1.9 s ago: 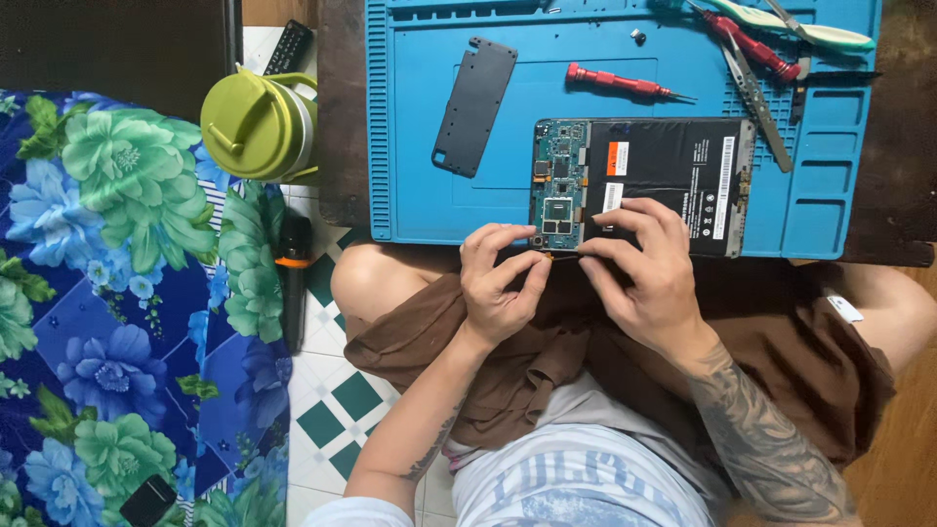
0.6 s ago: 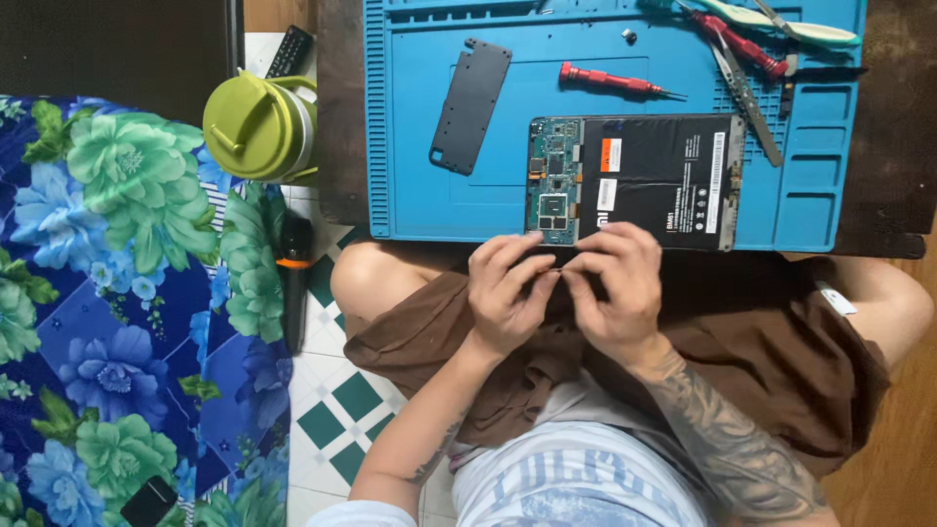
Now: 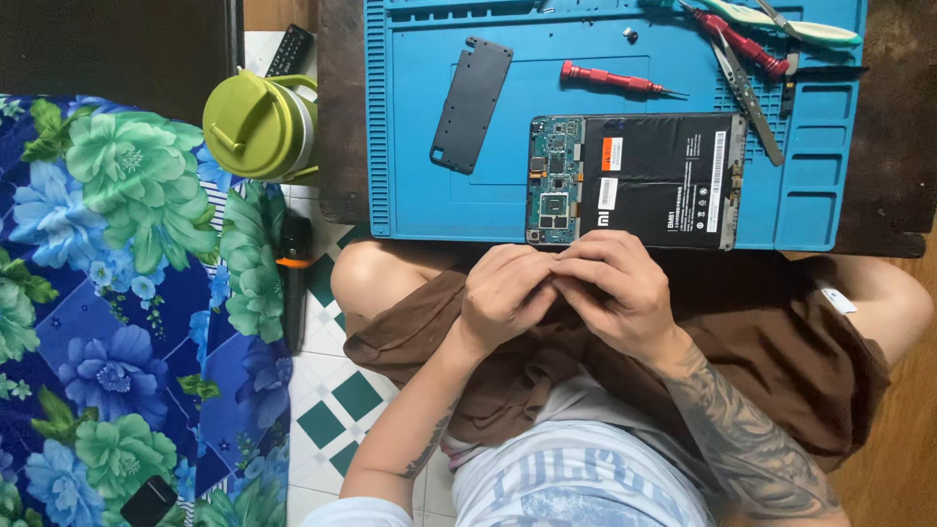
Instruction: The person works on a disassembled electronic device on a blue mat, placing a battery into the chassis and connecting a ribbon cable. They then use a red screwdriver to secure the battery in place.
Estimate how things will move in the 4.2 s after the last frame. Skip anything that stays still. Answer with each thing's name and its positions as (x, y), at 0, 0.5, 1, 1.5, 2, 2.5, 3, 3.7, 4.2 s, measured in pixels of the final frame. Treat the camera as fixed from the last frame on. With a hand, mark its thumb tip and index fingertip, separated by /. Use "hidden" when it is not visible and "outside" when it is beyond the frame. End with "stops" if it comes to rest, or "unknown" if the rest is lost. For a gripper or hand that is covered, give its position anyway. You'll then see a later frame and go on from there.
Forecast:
small orange ribbon cable: (561, 276) (563, 285) (562, 267) (561, 266) (563, 276) (563, 274) (587, 250) (567, 254) (561, 264)
left hand: (559, 266)/(565, 264) (557, 276)/(561, 275) (552, 282)/(559, 269) (554, 264)/(532, 247) (559, 273)/(563, 277) (562, 270)/(563, 276) (505, 234)/(516, 229) (561, 256)/(550, 233) (558, 263)/(562, 257)
right hand: (556, 275)/(553, 269) (567, 280)/(570, 281) (571, 267)/(576, 266) (567, 263)/(574, 263) (569, 274)/(575, 275) (567, 271)/(568, 271) (593, 238)/(596, 239) (575, 248)/(577, 246) (567, 264)/(568, 261)

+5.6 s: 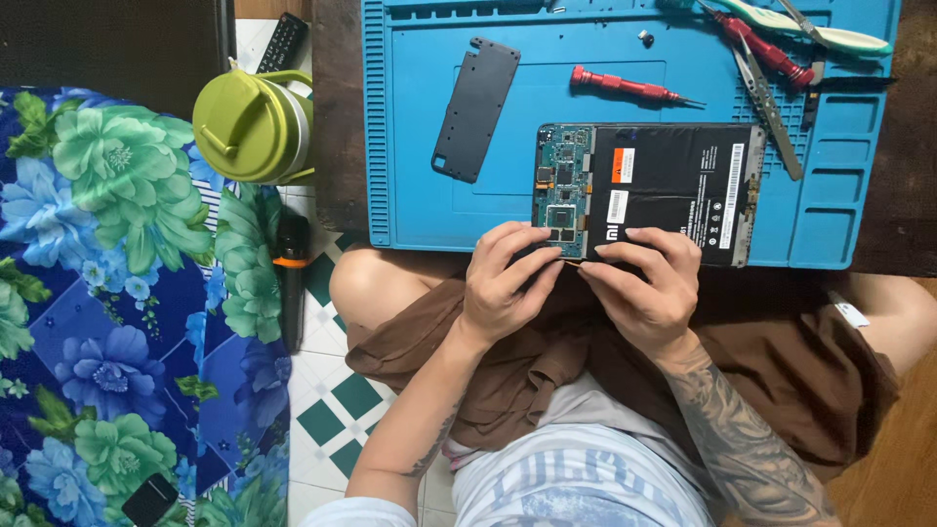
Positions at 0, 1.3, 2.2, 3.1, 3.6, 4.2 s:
small orange ribbon cable: (571, 263) (572, 265) (571, 260) (562, 261) (572, 301) hidden
left hand: (563, 257)/(561, 249) (560, 274)/(571, 269) (558, 259)/(564, 255) (539, 259)/(533, 257) (566, 303)/(570, 304) (589, 321)/(585, 313)
right hand: (588, 261)/(585, 266) (582, 262)/(582, 262) (583, 259)/(580, 261) (587, 261)/(591, 261) (586, 316)/(593, 299) (626, 291)/(616, 295)

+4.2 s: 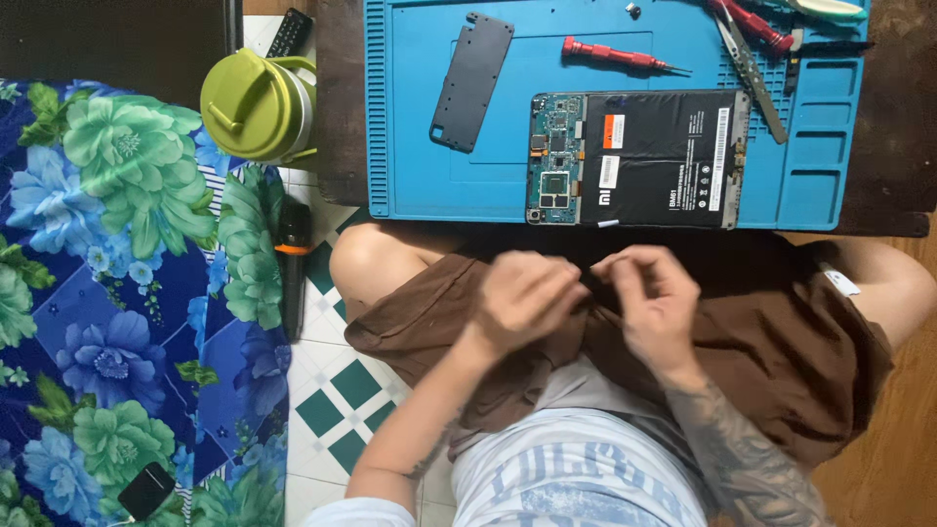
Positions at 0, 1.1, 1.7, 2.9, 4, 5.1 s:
opened tablet with black battery: (637, 158) (657, 151) (649, 153) (629, 146) stops
small orange ribbon cable: hidden (575, 212) (571, 215) (544, 210) hidden hidden
left hand: (582, 282)/(579, 272) (571, 207)/(568, 190) (565, 216)/(568, 216) (531, 210)/(536, 204) (552, 227)/(554, 211) (545, 217)/(544, 205)
right hand: (619, 256)/(610, 261) (596, 201)/(599, 206) (589, 207)/(586, 217) (569, 207)/(555, 205) (563, 227)/(563, 202) (568, 231)/(559, 206)

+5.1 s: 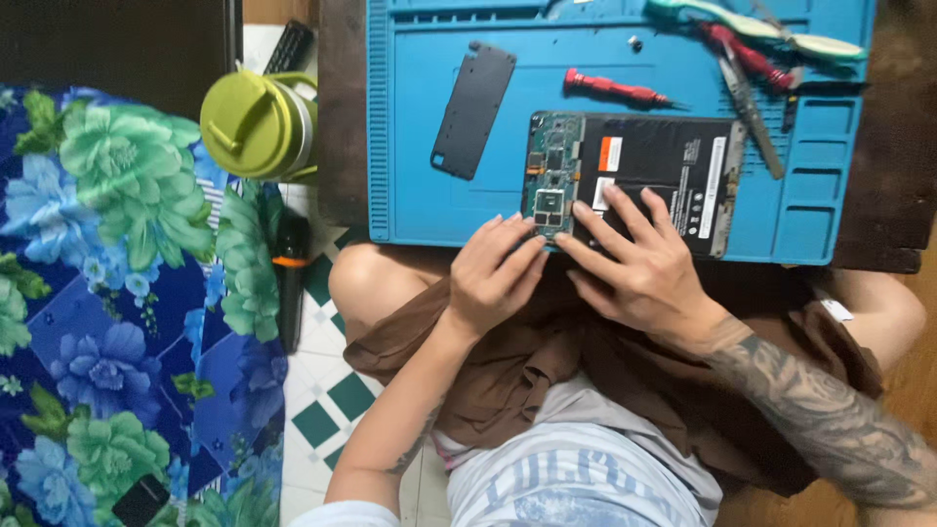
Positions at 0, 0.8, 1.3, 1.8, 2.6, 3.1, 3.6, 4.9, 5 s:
left hand: (547, 249)/(547, 237) (560, 238)/(553, 230) (589, 235)/(589, 203) (615, 224)/(622, 125) (614, 237)/(612, 131) (612, 242)/(609, 131) (617, 246)/(622, 136) (623, 243)/(629, 124) (621, 248)/(625, 123)
right hand: (570, 262)/(561, 239) (601, 245)/(595, 233) (586, 263)/(598, 224) (601, 257)/(636, 205) (681, 238)/(701, 139) (694, 246)/(715, 142) (696, 271)/(695, 131) (704, 253)/(705, 106) (692, 252)/(693, 115)

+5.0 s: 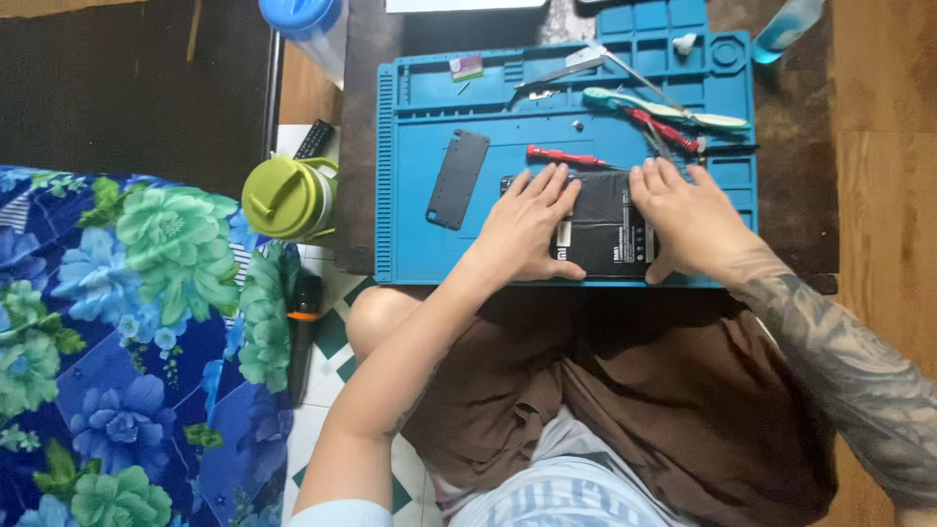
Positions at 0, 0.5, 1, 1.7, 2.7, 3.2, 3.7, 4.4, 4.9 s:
thin black pry tool: (732, 148) (732, 148) (732, 148) hidden (665, 193) (659, 209) (667, 243) (654, 257) (664, 243)
left hand: (586, 282)/(579, 183) (581, 283)/(591, 180) (578, 284)/(591, 179) (544, 245)/(525, 195) (647, 295)/(648, 191) stops
right hand: (651, 288)/(635, 177) (649, 250)/(635, 174) (648, 286)/(636, 180) (746, 183)/(740, 166) (661, 209)/(664, 173) (660, 207)/(665, 182) (664, 254)/(666, 238) (651, 281)/(652, 231) (675, 233)/(680, 226)

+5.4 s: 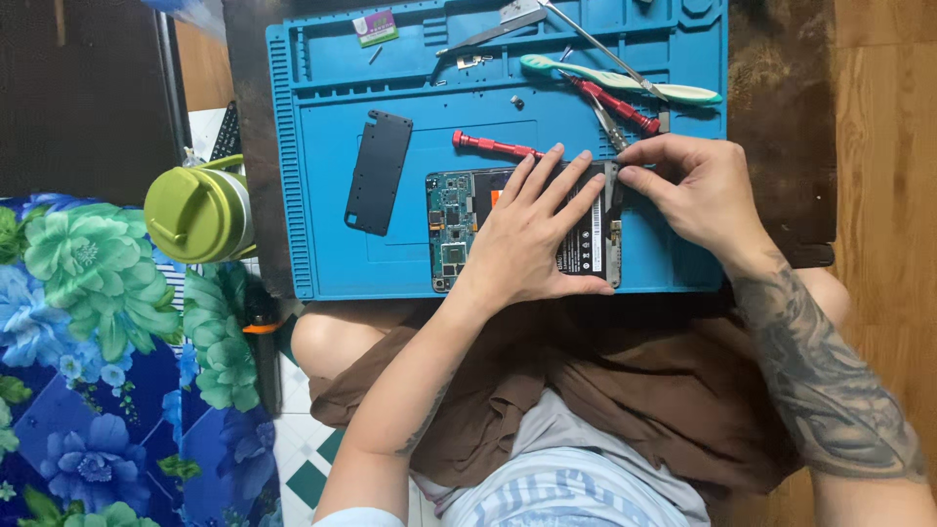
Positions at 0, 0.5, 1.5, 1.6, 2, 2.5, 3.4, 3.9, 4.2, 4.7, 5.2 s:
thin black pry tool: (618, 187) (616, 171) (625, 210) (648, 216) (632, 254) (616, 226) hidden hidden hidden hidden hidden
left hand: (617, 299)/(608, 177) (616, 294)/(622, 199) (612, 295)/(612, 196) (609, 298)/(609, 196) (609, 300)/(610, 197) (593, 247)/(606, 197) (598, 254)/(600, 201) (598, 260)/(600, 204) (598, 263)/(601, 207) (598, 261)/(600, 206) (598, 259)/(593, 201)
right hand: (624, 172)/(623, 155) (624, 170)/(624, 154) (634, 202)/(637, 203) (634, 239)/(637, 188) (624, 266)/(622, 262) (605, 245)/(616, 216) (628, 260)/(615, 270) (615, 257)/(613, 249) (614, 258)/(612, 241) (614, 254)/(615, 239) (646, 167)/(663, 84)

